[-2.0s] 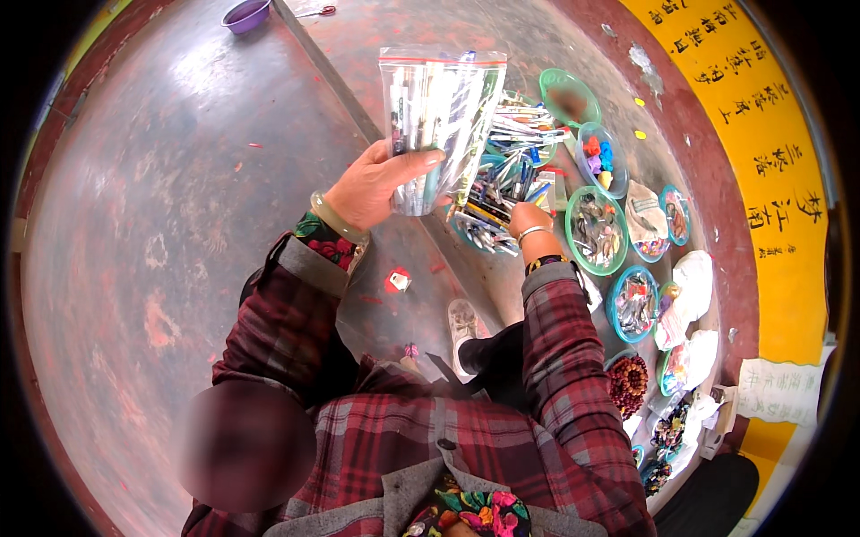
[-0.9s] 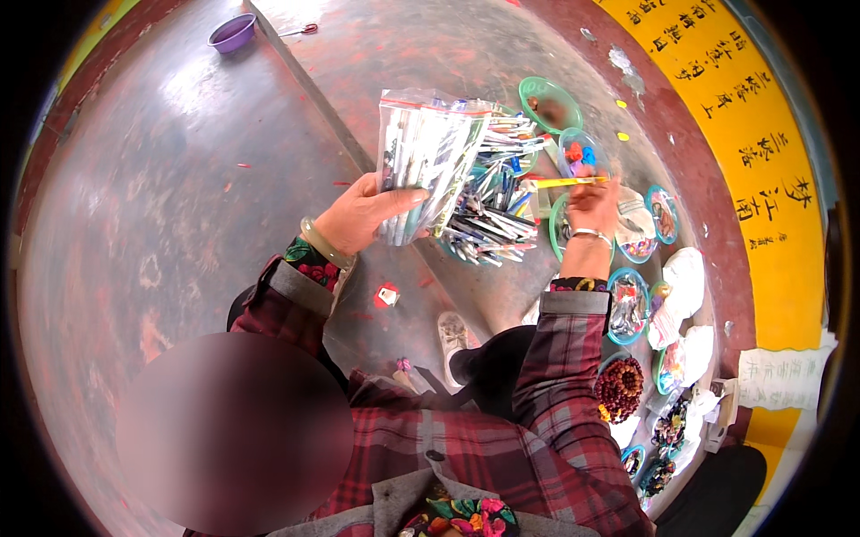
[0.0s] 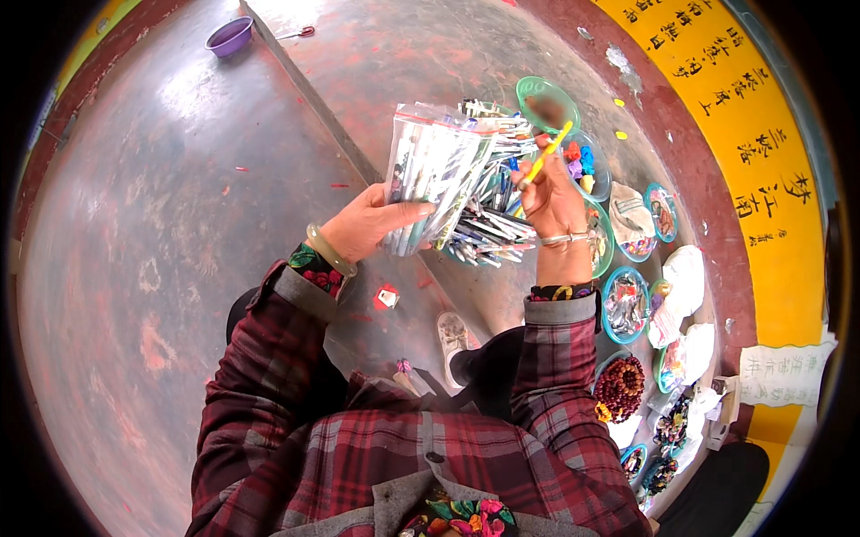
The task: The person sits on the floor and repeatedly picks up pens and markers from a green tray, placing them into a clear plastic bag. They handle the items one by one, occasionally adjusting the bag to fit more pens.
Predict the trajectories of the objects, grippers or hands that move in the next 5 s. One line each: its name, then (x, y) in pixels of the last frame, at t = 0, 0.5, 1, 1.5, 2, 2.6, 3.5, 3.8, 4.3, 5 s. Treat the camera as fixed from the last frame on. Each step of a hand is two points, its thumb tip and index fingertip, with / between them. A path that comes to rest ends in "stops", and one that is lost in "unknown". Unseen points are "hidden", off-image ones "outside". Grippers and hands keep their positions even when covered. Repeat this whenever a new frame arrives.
clear zip bag of pens: (434, 177) (442, 188) (456, 231) (468, 237) (467, 233) (464, 227) (421, 168) (422, 163) (431, 170) (442, 182)
yellow pen: (546, 153) (569, 105) (567, 206) (550, 193) (491, 217) (453, 241) (407, 175) (408, 170) (416, 178) (428, 188)
left hand: (425, 207)/(440, 196) (424, 224)/(438, 210) (435, 266)/(445, 255) (441, 270)/(445, 260) (443, 262)/(448, 253) (452, 244)/(461, 251) (411, 186)/(426, 176) (410, 184)/(426, 172) (415, 192)/(431, 180) (429, 207)/(447, 194)
right hand: (552, 155)/(536, 143) (563, 160)/(559, 149) (625, 179)/(624, 166) (607, 170)/(605, 157) (543, 182)/(546, 165) (515, 173)/(506, 173) (510, 185)/(507, 181) (486, 213)/(488, 203) (493, 201)/(493, 194) (536, 167)/(532, 160)

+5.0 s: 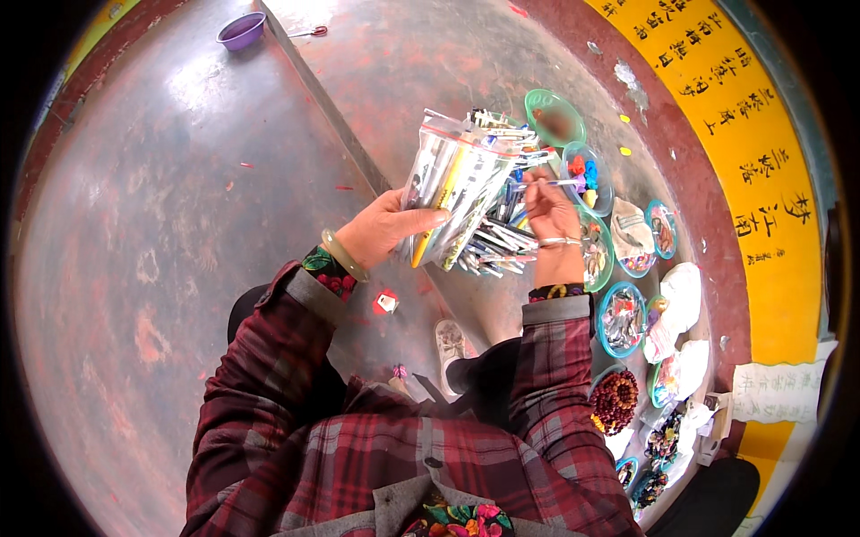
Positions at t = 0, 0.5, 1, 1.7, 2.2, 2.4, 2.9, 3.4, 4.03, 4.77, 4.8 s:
clear zip bag of pens: (456, 192) (455, 210) (459, 234) (458, 236) (465, 229) (462, 219) (460, 218) (437, 191) (432, 180) stops
yellow pen: (442, 197) (440, 215) (446, 242) (446, 245) (453, 239) (450, 226) (449, 228) (430, 198) (426, 185) stops
clear and blue pen: (554, 183) (563, 168) (565, 176) (553, 197) (499, 212) hidden hidden hidden hidden hidden hidden
left hand: (442, 215)/(459, 204) (440, 229)/(453, 218) (445, 254)/(456, 249) (448, 255)/(458, 250) (450, 245)/(461, 242) (446, 233)/(460, 231) (446, 232)/(458, 227) (431, 209)/(446, 194) (427, 195)/(441, 181) stops
right hand: (545, 181)/(541, 174) (579, 183)/(574, 168) (618, 184)/(613, 169) (605, 178)/(595, 160) (527, 181)/(536, 173) (513, 182)/(512, 175) (525, 170)/(512, 174) (531, 185)/(527, 182) (501, 241)/(502, 237) (597, 186)/(588, 183) (589, 184)/(579, 183)

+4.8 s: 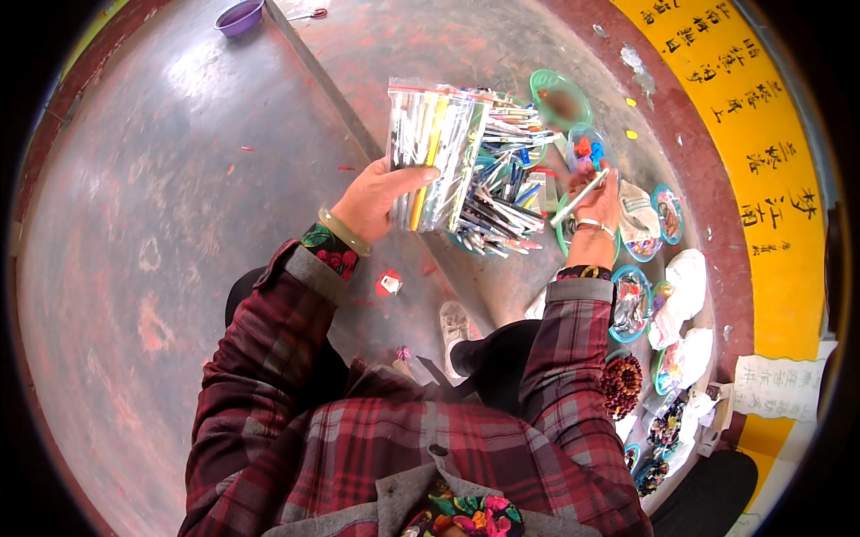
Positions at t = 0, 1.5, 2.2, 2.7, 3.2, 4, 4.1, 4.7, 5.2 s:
clear zip bag of pens: (435, 156) (465, 209) (466, 220) (472, 218) (474, 212) (460, 191) (438, 155) (377, 112) (402, 123)
yellow pen: (429, 161) (452, 220) (455, 234) (460, 234) (459, 230) (448, 211) (425, 175) (379, 134) (396, 145)
white pen: (579, 196) (602, 148) (568, 171) (545, 171) (495, 194) hidden hidden hidden hidden
left hand: (428, 172)/(446, 157) (448, 234)/(462, 219) (455, 248)/(465, 233) (459, 245)/(468, 234) (460, 221)/(470, 225) (449, 201)/(460, 198) (427, 165)/(442, 162) (368, 112)/(393, 103) (388, 131)/(416, 122)
right hand: (596, 164)/(585, 163) (634, 169)/(628, 156) (618, 160)/(620, 148) (578, 155)/(580, 141) (524, 164)/(527, 151) (532, 149)/(519, 130) (545, 147)/(539, 127) (420, 207)/(422, 198) (418, 187)/(428, 180)

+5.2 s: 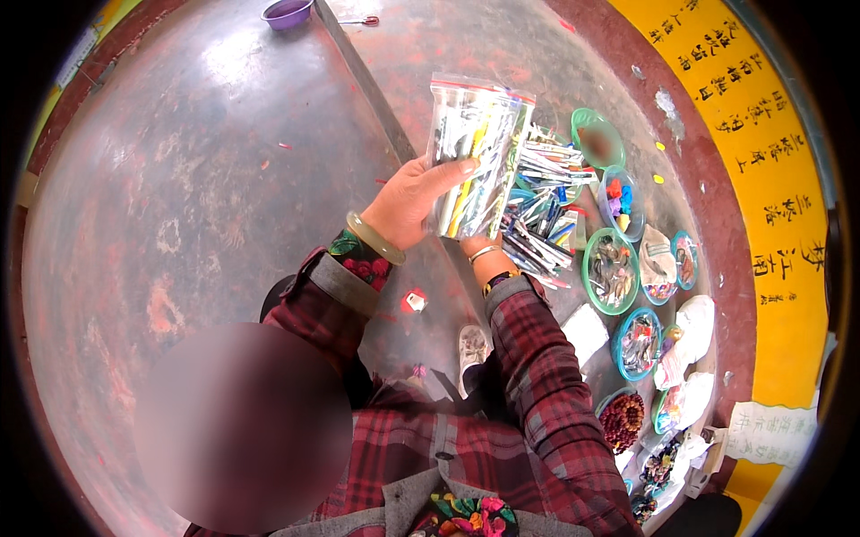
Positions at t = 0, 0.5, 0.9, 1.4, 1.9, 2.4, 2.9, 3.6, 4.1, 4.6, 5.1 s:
clear zip bag of pens: (476, 157) (493, 171) (514, 197) (527, 243) (524, 241) (524, 229) (522, 224) (504, 194) (515, 198) (516, 207) (527, 249)
yellow pen: (468, 177) (480, 194) (495, 218) (508, 256) (507, 256) (509, 241) (508, 233) (495, 206) (500, 213) (505, 223) (518, 260)
black patterned pen: hidden hidden hidden (648, 222) (628, 218) (567, 225) hidden hidden hidden hidden hidden
left hand: (465, 163)/(486, 157) (484, 182)/(499, 175) (500, 212)/(513, 204) (510, 258)/(518, 252) (509, 261)/(517, 252) (507, 240)/(517, 237) (505, 233)/(517, 228) (494, 201)/(507, 195) (501, 207)/(515, 203) (505, 214)/(520, 208) (514, 254)/(521, 257)
right hand: (458, 212)/(467, 206) (466, 223)/(471, 214) (546, 209)/(552, 184) (700, 226)/(696, 207) (668, 205)/(662, 184) (607, 200)/(605, 186) (608, 201)/(581, 193) (545, 218)/(543, 213) (508, 248)/(505, 244) (639, 207)/(652, 190) (674, 216)/(685, 198)

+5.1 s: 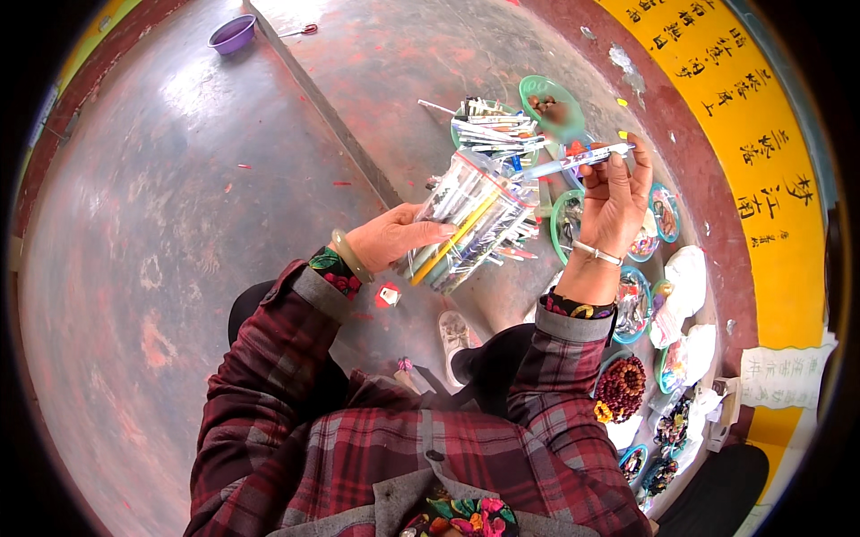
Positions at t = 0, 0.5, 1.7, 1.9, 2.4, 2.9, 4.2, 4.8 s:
clear zip bag of pens: (464, 222) (466, 222) (458, 214) (457, 212) (448, 189) (422, 165) (417, 159) (433, 176)
yellow pen: (456, 235) (452, 245) (437, 258) (435, 258) hidden hidden hidden hidden
pale blue printed pen: (572, 161) (552, 165) hidden hidden hidden hidden hidden hidden
dark gray pen: hidden hidden hidden hidden hidden hidden (528, 178) (543, 196)
left hand: (448, 229)/(462, 231) (447, 229)/(460, 233) (443, 213)/(460, 218) (442, 210)/(458, 216) (433, 210)/(450, 191) (409, 176)/(426, 162) (404, 167)/(419, 151) (424, 189)/(438, 167)
right hand: (621, 158)/(632, 137) (583, 150)/(594, 127) (518, 167)/(494, 164) (507, 169)/(488, 163) (542, 154)/(530, 147) (494, 212)/(494, 208) (547, 179)/(548, 174) (551, 174)/(542, 171)

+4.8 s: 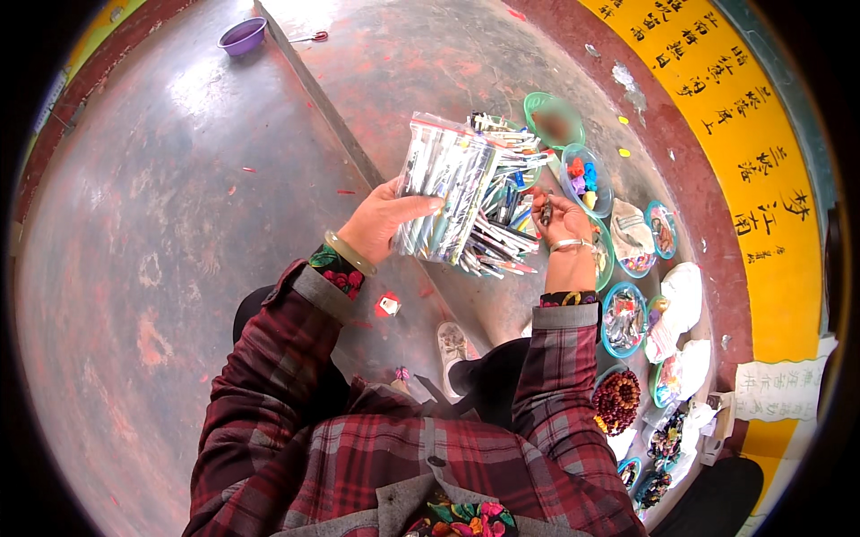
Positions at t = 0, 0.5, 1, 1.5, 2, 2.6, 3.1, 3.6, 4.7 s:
clear zip bag of pens: (443, 189) (461, 218) (459, 232) (460, 235) (461, 239) (461, 241) (465, 235) (468, 233) (461, 223)
dark gray pen: (546, 212) (566, 176) (551, 195) (564, 175) (538, 185) (541, 206) (533, 199) (503, 221) hidden
left hand: (434, 202)/(448, 181) (445, 235)/(458, 215) (449, 252)/(463, 232) (452, 255)/(465, 237) (453, 258)/(465, 240) (454, 262)/(465, 245) (455, 256)/(467, 238) (454, 248)/(467, 233) (450, 225)/(462, 216)
right hand: (553, 191)/(545, 187) (566, 180)/(561, 165) (561, 197)/(557, 175) (601, 176)/(595, 168) (583, 173)/(577, 171) (586, 177)/(577, 180) (564, 177)/(559, 178) (530, 192)/(530, 181) (519, 183)/(507, 181)

